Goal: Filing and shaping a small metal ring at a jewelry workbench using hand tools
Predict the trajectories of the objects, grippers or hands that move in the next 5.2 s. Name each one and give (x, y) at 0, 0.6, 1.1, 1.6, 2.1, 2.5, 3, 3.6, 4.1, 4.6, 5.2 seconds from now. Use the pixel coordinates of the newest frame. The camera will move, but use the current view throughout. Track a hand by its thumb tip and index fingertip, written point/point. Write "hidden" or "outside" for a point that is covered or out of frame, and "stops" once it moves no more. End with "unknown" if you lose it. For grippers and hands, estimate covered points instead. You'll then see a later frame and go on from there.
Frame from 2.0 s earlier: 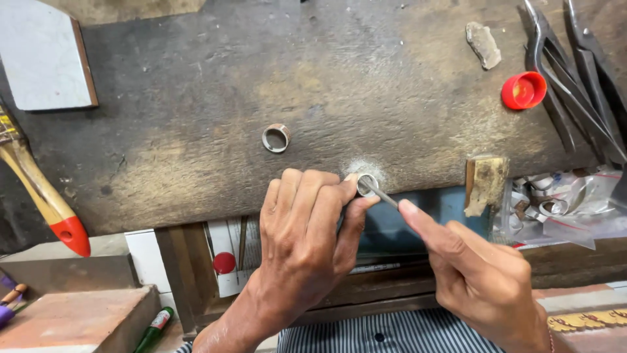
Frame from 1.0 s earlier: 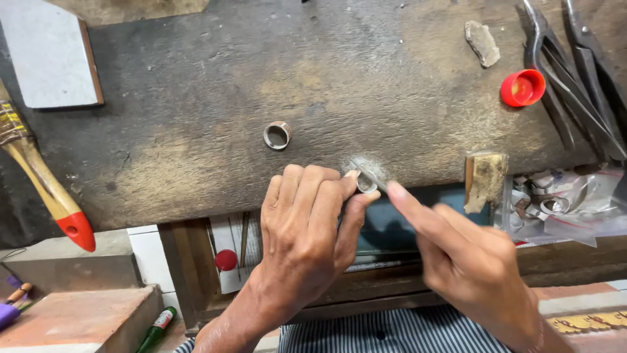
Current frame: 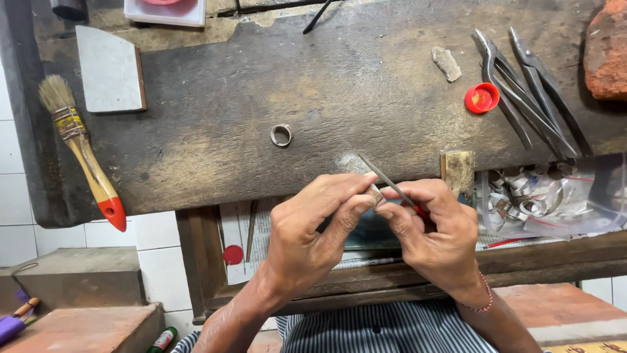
small silver ring: (375, 194) (376, 193) (372, 197) (370, 196) (371, 198) (366, 186) (357, 170) (356, 170) stops
metal needle file with red handle: (390, 183) (395, 182) (385, 183) (380, 179) (375, 181) (397, 180) (398, 165) (371, 172) (363, 179) (361, 156) (365, 162)
left hand: (363, 202)/(371, 180) (364, 201)/(374, 179) (374, 215)/(365, 188) (378, 215)/(360, 190) (382, 214)/(362, 192) (370, 200)/(362, 176) (364, 186)/(342, 153) (358, 180)/(346, 171) (359, 181)/(347, 167) (356, 177)/(347, 171) (356, 176)/(347, 172)
right hand: (383, 207)/(391, 195) (384, 206)/(393, 192) (386, 203)/(389, 184) (383, 202)/(384, 182) (379, 202)/(379, 182) (390, 198)/(393, 175) (408, 192)/(408, 167) (405, 210)/(391, 180) (398, 214)/(380, 187) (398, 192)/(380, 166) (406, 193)/(384, 171)

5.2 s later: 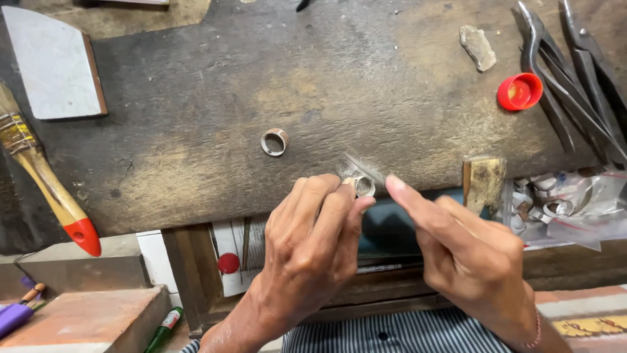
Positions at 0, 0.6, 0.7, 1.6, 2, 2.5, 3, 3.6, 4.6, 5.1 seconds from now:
metal needle file with red handle: (372, 176) (377, 179) (377, 193) (361, 175) (376, 193) (375, 192) (370, 189) (377, 194) (374, 187) (403, 178)
left hand: (363, 202)/(352, 194) (366, 202)/(354, 197) (364, 201)/(353, 194) (361, 194)/(354, 203) (366, 198)/(353, 205) (366, 200)/(353, 201) (362, 199)/(352, 205) (363, 196)/(347, 209) (362, 196)/(349, 212) (371, 213)/(356, 195)
right hand: (422, 212)/(396, 188) (428, 216)/(400, 193) (428, 228)/(400, 203) (408, 209)/(383, 184) (427, 227)/(398, 205) (427, 227)/(398, 205) (417, 229)/(393, 203) (421, 231)/(399, 207) (415, 222)/(395, 196) (410, 213)/(411, 176)

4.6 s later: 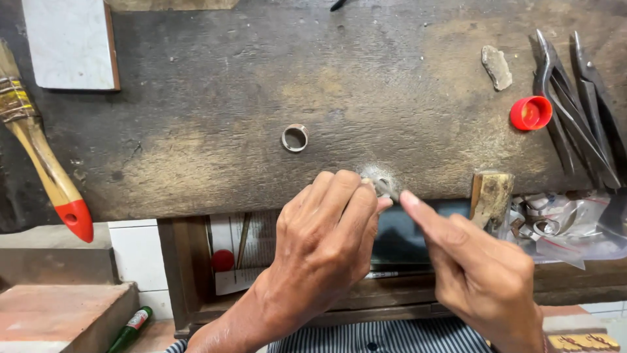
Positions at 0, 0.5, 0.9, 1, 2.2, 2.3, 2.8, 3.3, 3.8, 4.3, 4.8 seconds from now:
small silver ring: (381, 186) (390, 197) (404, 224) (407, 228) (315, 187) (315, 187) (319, 183) (372, 204) (376, 198) (376, 190) (376, 190)
metal needle file with red handle: (389, 190) (419, 184) (418, 208) (422, 211) (478, 194) (474, 193) (471, 196) (465, 207) (407, 199) (389, 207) (380, 182)
left hand: (386, 196)/(368, 212) (392, 215)/(378, 195) (398, 248)/(396, 217) (400, 251)/(394, 209) (330, 220)/(306, 177) (330, 219)/(306, 177) (334, 216)/(311, 173) (363, 212)/(374, 191) (381, 217)/(365, 185) (378, 202)/(367, 188) (377, 201)/(362, 185)
right hand: (426, 227)/(411, 200) (424, 219)/(427, 182) (417, 231)/(417, 212) (422, 235)/(420, 213) (493, 224)/(488, 202) (489, 224)/(487, 203) (482, 226)/(482, 203) (475, 233)/(485, 206) (439, 240)/(431, 215) (427, 247)/(414, 222) (414, 225)/(402, 194)

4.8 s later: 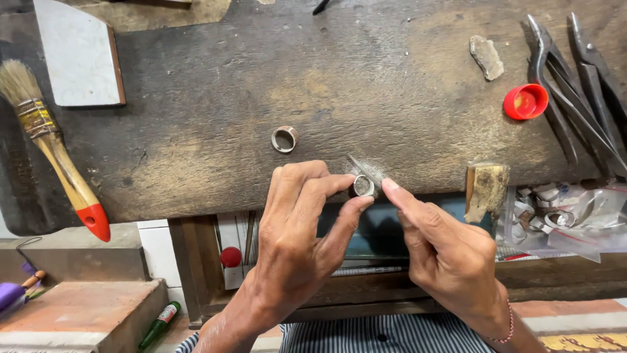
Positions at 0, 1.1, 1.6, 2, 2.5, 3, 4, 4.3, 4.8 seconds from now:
metal needle file with red handle: (371, 177) (369, 187) (375, 194) (383, 200) (383, 200) (377, 194) (362, 168) (378, 181) (378, 182)
left hand: (364, 196)/(348, 181) (360, 196)/(349, 187) (361, 197)/(349, 191) (363, 197)/(349, 191) (363, 196)/(349, 190) (365, 194)/(350, 190) (370, 196)/(354, 194) (371, 198)/(359, 184) (367, 199)/(355, 190)
right hand: (406, 219)/(393, 189) (410, 225)/(387, 199) (417, 230)/(396, 205) (427, 239)/(406, 215) (426, 236)/(405, 212) (423, 233)/(400, 208) (403, 210)/(383, 178) (414, 230)/(402, 200) (412, 230)/(401, 197)

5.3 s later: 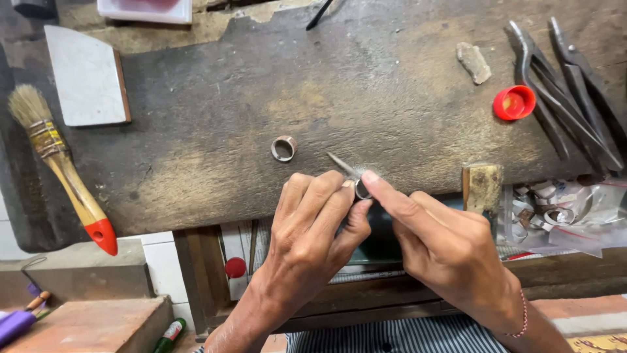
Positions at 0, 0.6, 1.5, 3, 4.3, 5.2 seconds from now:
small silver ring: (363, 188) (364, 187) (390, 221) (486, 238) (480, 243) (483, 253)
metal needle file with red handle: (350, 170) (378, 191) (398, 214) (531, 231) (508, 228) (517, 227)
left hand: (365, 198)/(352, 197) (365, 196)/(351, 195) (397, 246)/(378, 220) (487, 251)/(490, 225) (474, 260)/(472, 233) (485, 266)/(485, 243)
right hand: (393, 208)/(370, 180) (425, 234)/(401, 206) (408, 229)/(416, 218) (522, 240)/(514, 225) (504, 238)/(499, 223) (518, 247)/(515, 220)

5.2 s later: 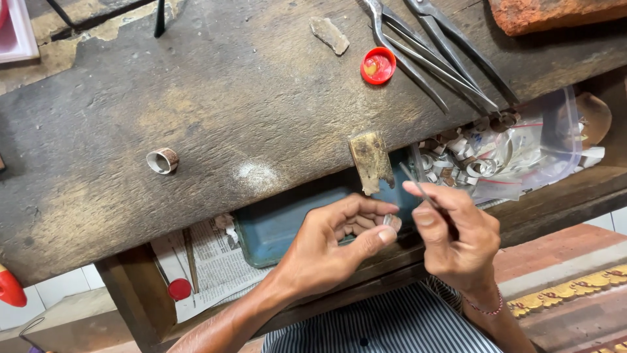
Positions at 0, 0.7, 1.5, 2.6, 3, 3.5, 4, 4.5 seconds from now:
small silver ring: (391, 224) (225, 195) (195, 205) (200, 209) (201, 206) (195, 210) (199, 204) (205, 203)
metal needle file with red handle: (421, 190) (321, 206) (275, 198) (262, 199) (259, 198) (237, 191) (257, 191) (259, 194)
left hand: (391, 236)/(395, 213) (233, 202)/(220, 178) (206, 211)/(190, 195) (208, 212)/(191, 214) (214, 209)/(187, 211) (208, 214)/(185, 211) (200, 204)/(189, 211) (215, 204)/(190, 212)
right hand: (424, 210)/(420, 184) (352, 238)/(342, 214) (316, 226)/(291, 208) (325, 208)/(270, 208) (321, 209)/(269, 208) (279, 205)/(248, 199) (313, 201)/(260, 197) (314, 205)/(264, 203)

